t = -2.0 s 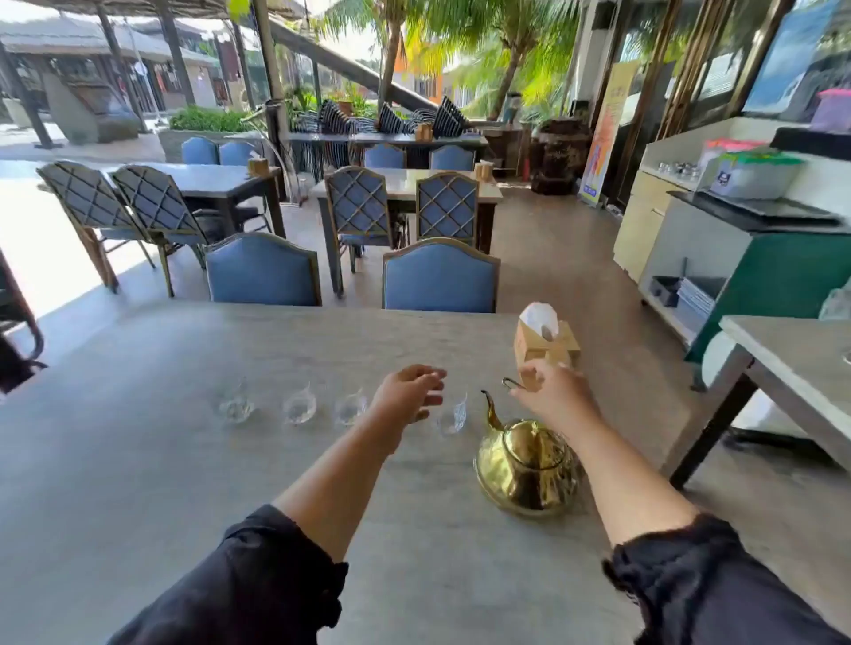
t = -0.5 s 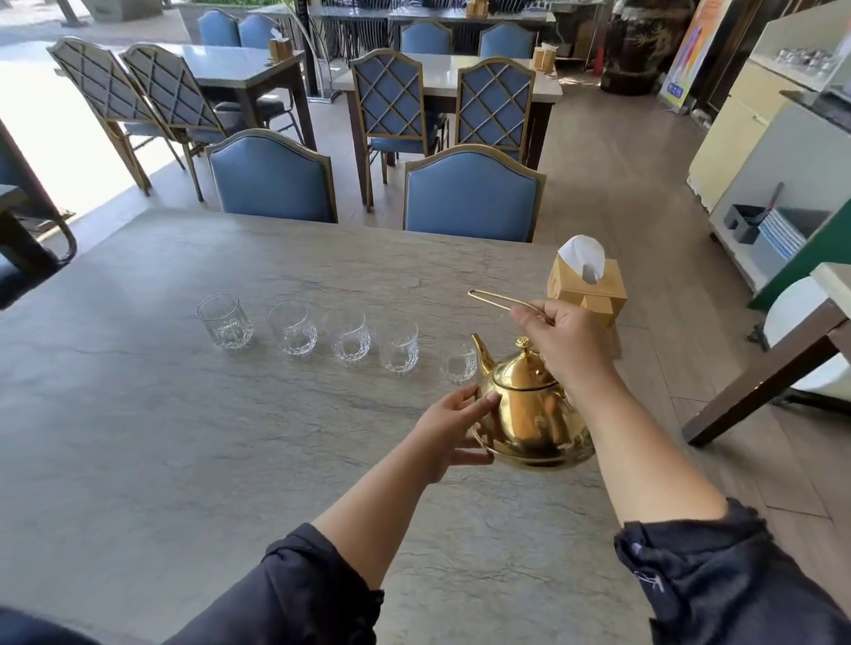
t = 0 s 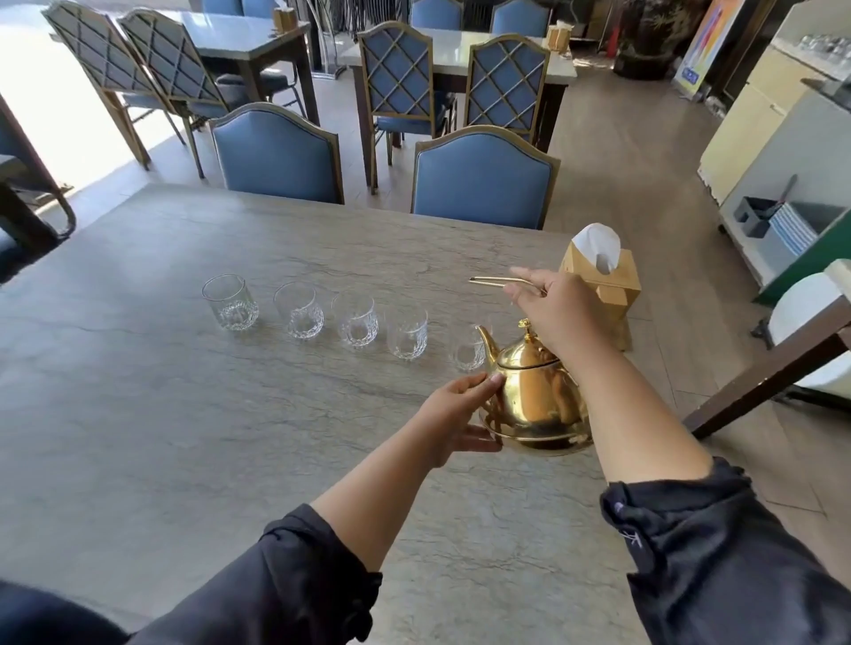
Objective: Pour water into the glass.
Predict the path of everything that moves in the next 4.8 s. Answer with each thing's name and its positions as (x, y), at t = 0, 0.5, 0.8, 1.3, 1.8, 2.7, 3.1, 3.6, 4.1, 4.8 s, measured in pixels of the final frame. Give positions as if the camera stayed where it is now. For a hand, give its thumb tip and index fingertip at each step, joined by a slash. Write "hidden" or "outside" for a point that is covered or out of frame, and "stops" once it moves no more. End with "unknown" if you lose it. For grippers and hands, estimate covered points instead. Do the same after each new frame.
gold metal teapot: (536, 395) (536, 398) (539, 395) (543, 397) (547, 399) (532, 408) (462, 382) (434, 381) stops
left hand: (503, 381)/(498, 383) (502, 382)/(502, 389) (504, 380)/(504, 388) (507, 380)/(506, 388) (510, 382)/(513, 390) (494, 387)/(476, 376) (432, 363)/(428, 359) (410, 363)/(418, 370) (416, 364)/(424, 373) (414, 365)/(424, 374)
right hand: (509, 278)/(513, 261) (503, 279)/(506, 268) (506, 277)/(509, 267) (505, 277)/(509, 267) (508, 276)/(509, 267) (521, 295)/(523, 281) (446, 259)/(450, 249) (413, 261)/(421, 255) stops

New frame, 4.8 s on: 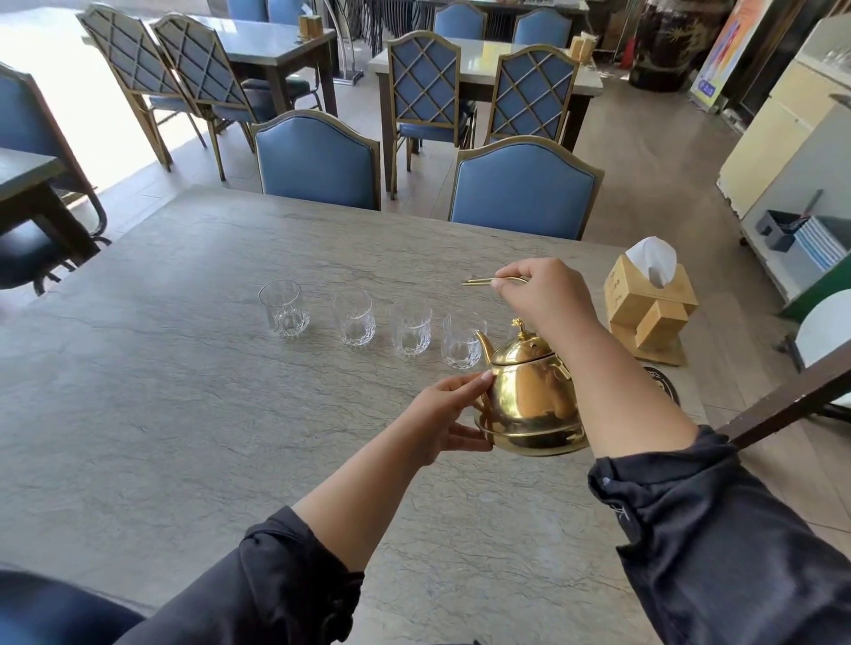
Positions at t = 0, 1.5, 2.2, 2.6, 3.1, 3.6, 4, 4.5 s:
gold metal teapot: (532, 396) (518, 409) (452, 375) stops
left hand: (495, 378)/(497, 387) (484, 386)/(476, 380) (416, 354)/(420, 358) (408, 348)/(418, 359) (407, 353)/(418, 368) stops
right hand: (495, 274)/(498, 269) (511, 293)/(516, 280) (431, 252)/(440, 244) (416, 248)/(423, 246) (412, 252)/(421, 252) stops

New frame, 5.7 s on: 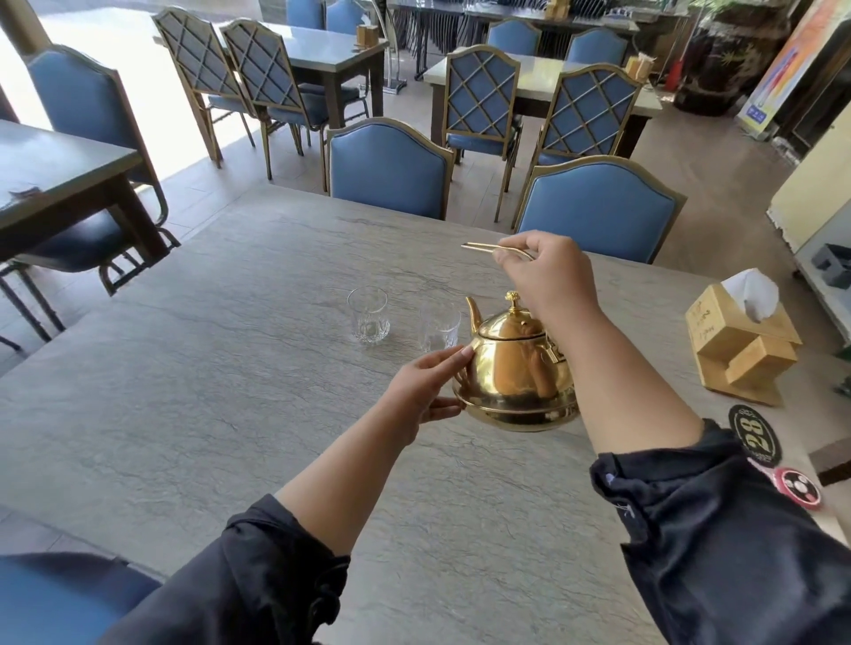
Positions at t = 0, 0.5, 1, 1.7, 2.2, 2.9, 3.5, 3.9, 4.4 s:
gold metal teapot: (517, 370) (498, 367) (500, 368) (504, 364) (504, 361) (504, 368) (481, 381) (442, 345) (417, 334)
left hand: (472, 350)/(472, 350) (456, 353)/(460, 363) (457, 353)/(462, 366) (459, 350)/(466, 363) (460, 347)/(465, 360) (461, 354)/(466, 366) (443, 359)/(440, 357) (395, 334)/(398, 337) (372, 324)/(380, 337)
right hand: (499, 242)/(504, 234) (462, 248)/(465, 251) (457, 250)/(461, 254) (457, 246)/(462, 252) (459, 241)/(463, 248) (460, 251)/(464, 257) (468, 269)/(475, 257) (407, 226)/(412, 216) (364, 226)/(372, 230)

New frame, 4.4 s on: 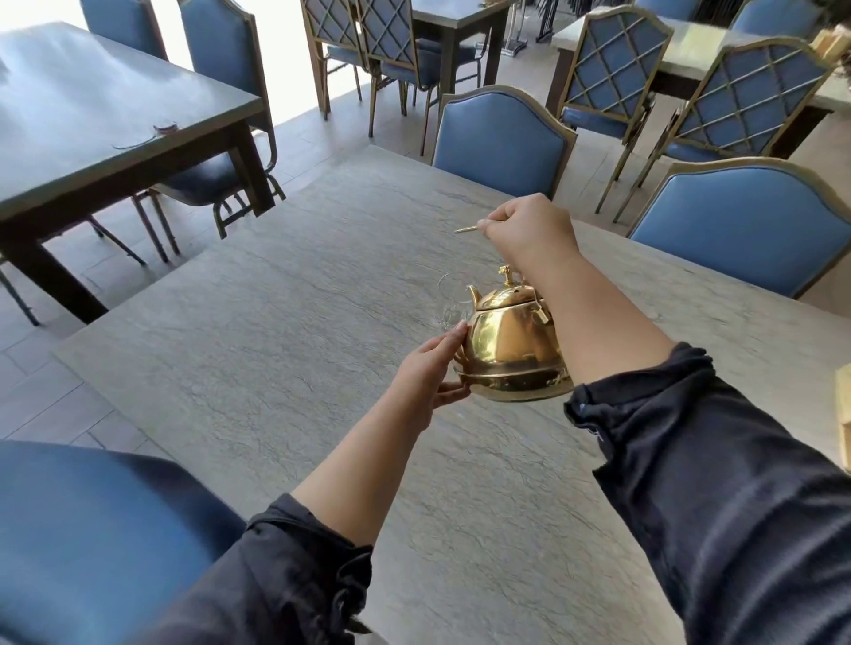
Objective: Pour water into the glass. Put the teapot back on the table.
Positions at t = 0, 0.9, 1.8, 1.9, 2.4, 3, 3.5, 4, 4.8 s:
gold metal teapot: (513, 343) (517, 342) (522, 342) (521, 342) (523, 341) (526, 344) (517, 367) (567, 456) outside
left hand: (467, 323)/(471, 337) (470, 325)/(477, 341) (475, 325)/(481, 341) (476, 326)/(482, 340) (478, 326)/(482, 342) (483, 329)/(486, 346) (472, 344)/(473, 339) (521, 421)/(509, 390) (829, 616)/(753, 556)
right hand: (481, 215)/(486, 220) (475, 215)/(487, 225) (477, 214)/(494, 224) (477, 215)/(493, 225) (472, 217)/(491, 221) (482, 215)/(493, 222) (517, 246)/(527, 240) (619, 357)/(607, 369) outside

